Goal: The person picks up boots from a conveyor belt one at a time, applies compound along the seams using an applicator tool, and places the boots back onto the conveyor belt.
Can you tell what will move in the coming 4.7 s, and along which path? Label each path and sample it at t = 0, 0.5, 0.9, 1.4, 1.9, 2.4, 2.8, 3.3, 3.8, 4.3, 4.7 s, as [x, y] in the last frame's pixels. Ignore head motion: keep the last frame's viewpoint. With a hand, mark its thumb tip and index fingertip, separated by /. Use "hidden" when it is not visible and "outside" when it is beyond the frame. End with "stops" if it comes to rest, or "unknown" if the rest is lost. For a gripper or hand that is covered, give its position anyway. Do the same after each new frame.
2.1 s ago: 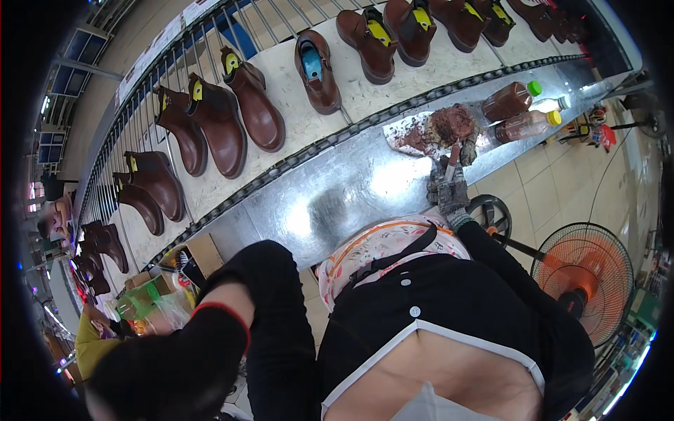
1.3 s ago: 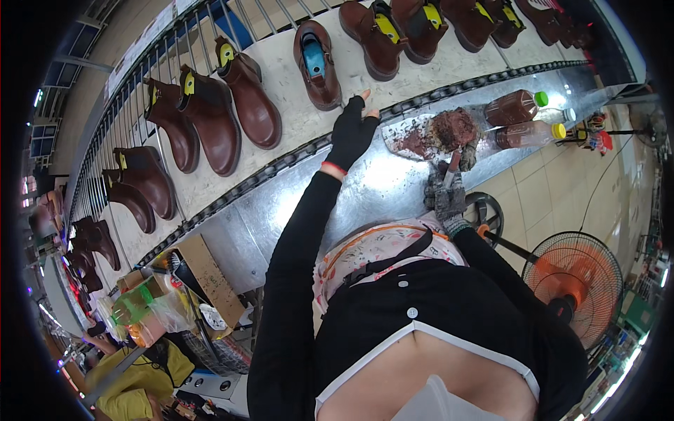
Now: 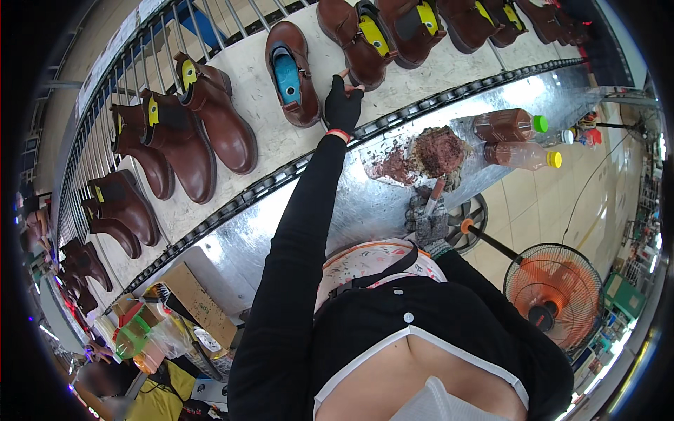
brown leather ankle boot: [219, 116] [219, 116] [223, 117] [279, 208] [283, 223] [279, 255] [287, 276] [290, 280] [290, 279] [259, 254] [245, 244]
syringe applicator with brown compound: [434, 196] [433, 195] [429, 188] [434, 182] [436, 194] [442, 195] [427, 193] [354, 270] [348, 275] [302, 251] [289, 247]
left hand: [363, 89]/[348, 74] [222, 111]/[198, 111] [225, 95]/[187, 94] [294, 220]/[269, 206] [226, 165]/[274, 150] [184, 246]/[252, 248] [198, 320]/[267, 302] [204, 321]/[273, 301] [203, 322]/[272, 303] [168, 279]/[222, 276] [164, 272]/[205, 266]
right hand: [415, 207]/[419, 192] [415, 202]/[418, 191] [413, 200]/[416, 186] [416, 193]/[418, 182] [422, 208]/[437, 183] [438, 217]/[453, 188] [438, 222]/[433, 206] [387, 312]/[366, 287] [384, 323]/[360, 290] [338, 282]/[314, 265] [317, 271]/[304, 255]

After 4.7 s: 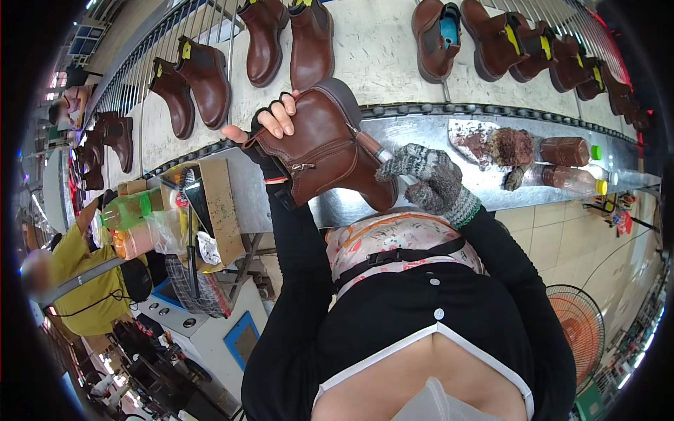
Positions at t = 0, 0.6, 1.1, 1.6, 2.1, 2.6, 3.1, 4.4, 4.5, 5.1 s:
brown leather ankle boot: [324, 145] [320, 146] [319, 147] [325, 140] [343, 134] [347, 145] [369, 165] [399, 152] [405, 149] [412, 37]
syringe applicator with brown compound: [381, 154] [381, 161] [400, 176] [421, 186] [438, 181] [448, 174] [438, 167] [476, 221] [484, 218] [488, 186]
left hand: [222, 132]/[278, 140] [223, 134]/[268, 137] [217, 132]/[265, 133] [220, 115]/[270, 104] [259, 94]/[279, 83] [280, 126]/[254, 122] [336, 189]/[298, 177] [369, 171]/[380, 162] [367, 169]/[381, 162] [389, 45]/[386, 33]
right hand: [401, 185]/[388, 170] [406, 185]/[390, 178] [433, 190]/[414, 188] [440, 197]/[426, 197] [479, 164]/[439, 179] [475, 165]/[446, 171] [444, 179]/[433, 166] [492, 254]/[474, 241] [498, 246]/[483, 230] [490, 186]/[477, 192]

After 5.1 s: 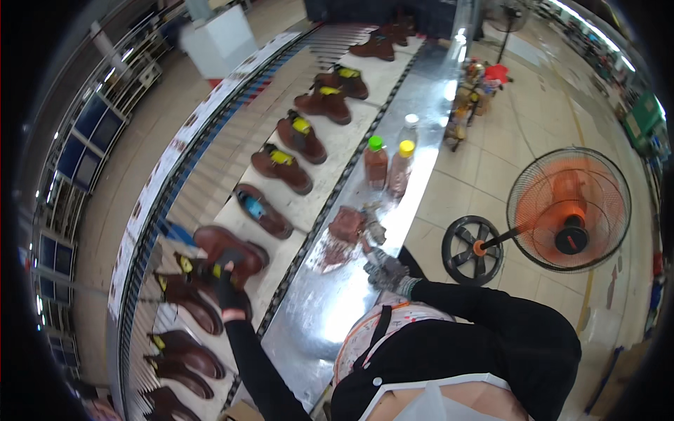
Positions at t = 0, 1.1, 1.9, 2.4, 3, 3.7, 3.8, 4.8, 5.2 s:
brown leather ankle boot: [230, 254] [237, 227] stops
brown leather ankle boot: [200, 275] [214, 268] [285, 331] [292, 334] [290, 329] [256, 367] stops
syringe applicator with brown compound: [370, 253] [380, 221] [370, 230] [370, 233] [375, 239] [375, 224] [373, 223] [372, 230] [368, 235]
left hand: [228, 270]/[222, 264] [222, 262]/[209, 272] [292, 316]/[268, 320] [241, 287]/[256, 283] [236, 284]/[259, 285] [230, 379]/[254, 344] [231, 381]/[256, 346] [233, 389]/[254, 355] [233, 388]/[251, 354]
right hand: [371, 250]/[368, 266] [374, 243]/[374, 239] [365, 254]/[363, 243] [365, 255]/[361, 244] [377, 257]/[372, 242] [385, 231]/[370, 220] [384, 228]/[369, 219] [378, 249]/[369, 228] [371, 249]/[368, 233]

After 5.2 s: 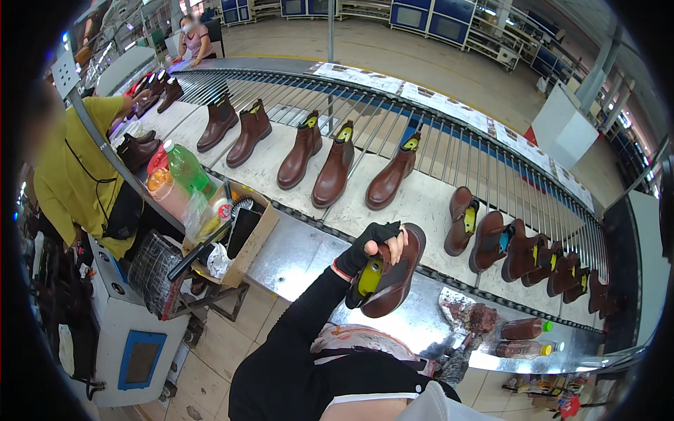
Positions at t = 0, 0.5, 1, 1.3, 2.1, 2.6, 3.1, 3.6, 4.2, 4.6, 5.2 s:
brown leather ankle boot: [391, 273] [399, 281] [403, 286] [404, 277] [423, 292] [423, 295] [405, 275] [377, 257] [361, 253] [367, 254] [371, 256]
syringe applicator with brown compound: [467, 342] [461, 345] [467, 351] [470, 340] [462, 310] [460, 308] [444, 296] [416, 286] [413, 304] [414, 312] [416, 320]
left hand: [363, 247]/[390, 262] [366, 256]/[394, 271] [359, 256]/[392, 277] [346, 246]/[383, 271] [366, 268]/[396, 292] [366, 273]/[396, 295] [347, 231]/[383, 265] [326, 194]/[363, 228] [307, 196]/[340, 207] [311, 191]/[349, 205] [330, 183]/[355, 200]
right hand: [457, 348]/[466, 341] [466, 342]/[458, 336] [466, 348]/[473, 341] [464, 346]/[470, 341] [447, 356]/[457, 324] [447, 353]/[458, 322] [445, 334]/[441, 315] [419, 308]/[413, 300] [418, 321]/[411, 317] [422, 323]/[411, 321] [417, 326]/[414, 321]

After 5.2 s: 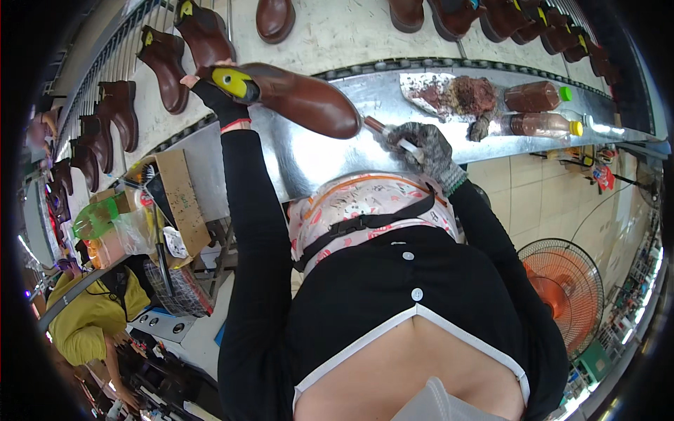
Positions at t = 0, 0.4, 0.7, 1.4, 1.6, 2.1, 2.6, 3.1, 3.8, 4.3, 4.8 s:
brown leather ankle boot: [290, 98] [298, 97] [299, 100] [321, 118] [329, 121] [333, 127] [338, 126] [345, 120] [354, 43] outside outside
brown leather ankle boot: [275, 19] [275, 19] [275, 19] [275, 19] [275, 19] [275, 19] [275, 19] [275, 19] [275, 19] [275, 19] outside
syringe applicator with brown compound: [392, 136] [407, 133] [413, 123] [406, 108] [397, 111] [389, 135] [411, 159] [428, 171] [478, 131] [466, 138] [467, 149]
left hand: [181, 81]/[223, 63] [215, 66]/[221, 65] [215, 85]/[224, 75] [297, 140]/[259, 137] [308, 156]/[276, 145] [322, 181]/[312, 156] [343, 180]/[331, 147] [338, 160]/[334, 133] [331, 70]/[333, 56] outside [318, 0]/outside
right hand: [397, 143]/[390, 139] [449, 111]/[404, 126] [449, 103]/[412, 119] [407, 116]/[400, 109] [402, 114]/[391, 110] [398, 138]/[386, 136] [431, 161]/[414, 167] [456, 210]/[433, 189] [458, 143]/[466, 131] [446, 142]/[454, 134] [456, 152]/[451, 148]

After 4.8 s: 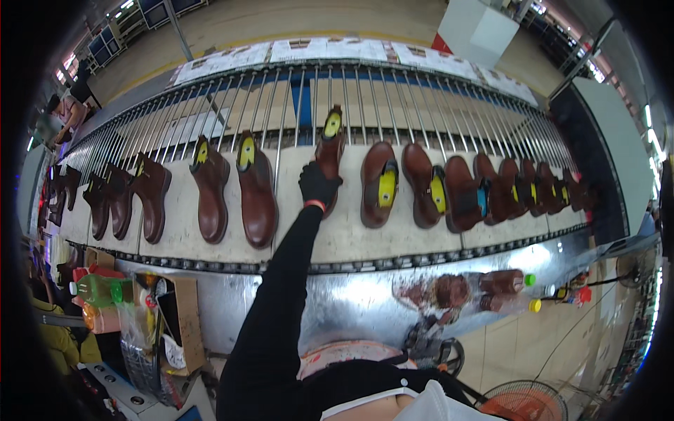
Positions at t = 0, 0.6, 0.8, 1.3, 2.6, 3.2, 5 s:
brown leather ankle boot: [329, 158] [308, 205] [297, 270] [292, 353] [303, 345] [296, 346] [328, 373]
syringe applicator with brown compound: [439, 323] [445, 308] [445, 311] [443, 310] [447, 312] [448, 310] [446, 318]
left hand: [339, 179]/[313, 158] [334, 201]/[308, 190] [325, 263]/[299, 245] [310, 288]/[298, 255] [323, 227]/[338, 241] [321, 225]/[334, 234] [253, 307]/[303, 334]
right hand: [429, 326]/[426, 323] [420, 317]/[426, 310] [427, 312]/[428, 309] [424, 312]/[423, 313] [430, 311]/[426, 312] [431, 309]/[429, 314] [444, 337]/[440, 328]

